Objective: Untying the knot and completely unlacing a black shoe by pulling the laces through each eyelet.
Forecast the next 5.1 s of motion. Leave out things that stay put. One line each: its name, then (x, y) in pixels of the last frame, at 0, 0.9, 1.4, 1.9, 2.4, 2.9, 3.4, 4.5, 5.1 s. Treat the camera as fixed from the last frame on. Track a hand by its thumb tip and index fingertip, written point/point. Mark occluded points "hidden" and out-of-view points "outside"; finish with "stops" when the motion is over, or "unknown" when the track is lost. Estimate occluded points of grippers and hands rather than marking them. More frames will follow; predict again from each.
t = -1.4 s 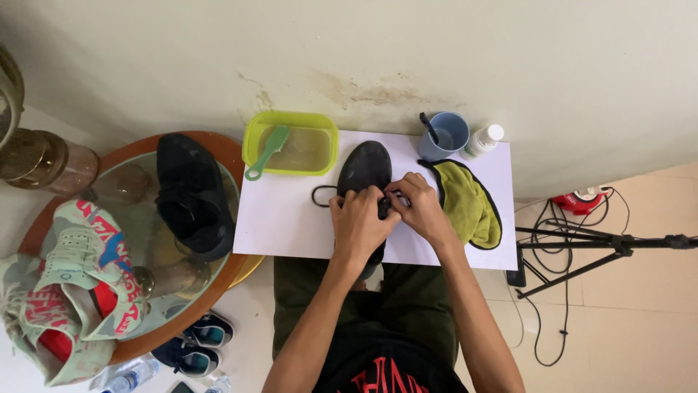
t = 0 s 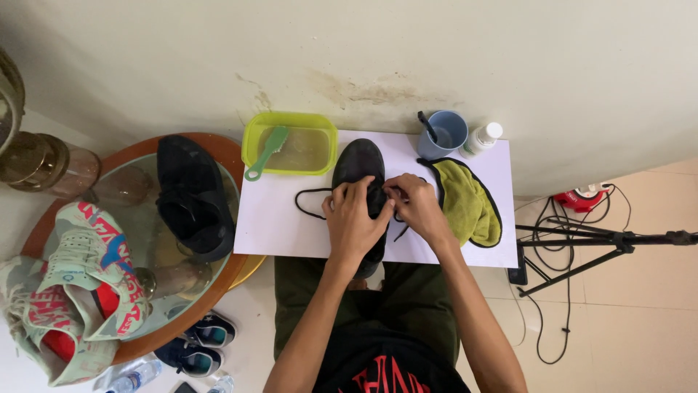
black shoelace: (393, 201) (391, 202) (391, 202) (397, 201) (404, 213) (406, 213) (404, 213) (407, 206) (408, 204)
left hand: (389, 204)/(373, 180) (378, 206)/(369, 178) (376, 207)/(367, 177) (384, 207)/(366, 201) (374, 207)/(368, 205) stops
right hand: (386, 192)/(383, 186) (383, 192)/(383, 188) (395, 200)/(377, 200) (390, 199)/(390, 194) (397, 195)/(387, 193) (420, 180)/(417, 180) (394, 200)/(393, 205) (409, 172)/(408, 182) (392, 202)/(377, 189)

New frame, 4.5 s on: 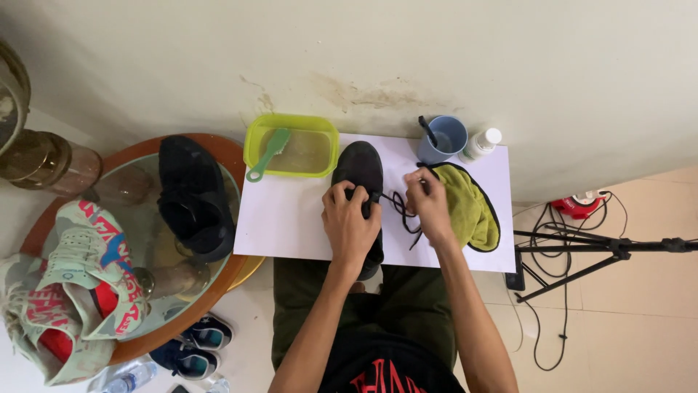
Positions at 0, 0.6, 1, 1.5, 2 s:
left hand: (371, 207)/(364, 208) (371, 207)/(364, 209) (371, 206)/(364, 209) (376, 202)/(364, 205) (396, 196)/(390, 184)
right hand: (409, 177)/(407, 186) (392, 206)/(376, 193) (398, 195)/(393, 183) (391, 220)/(400, 183) (420, 180)/(405, 187)

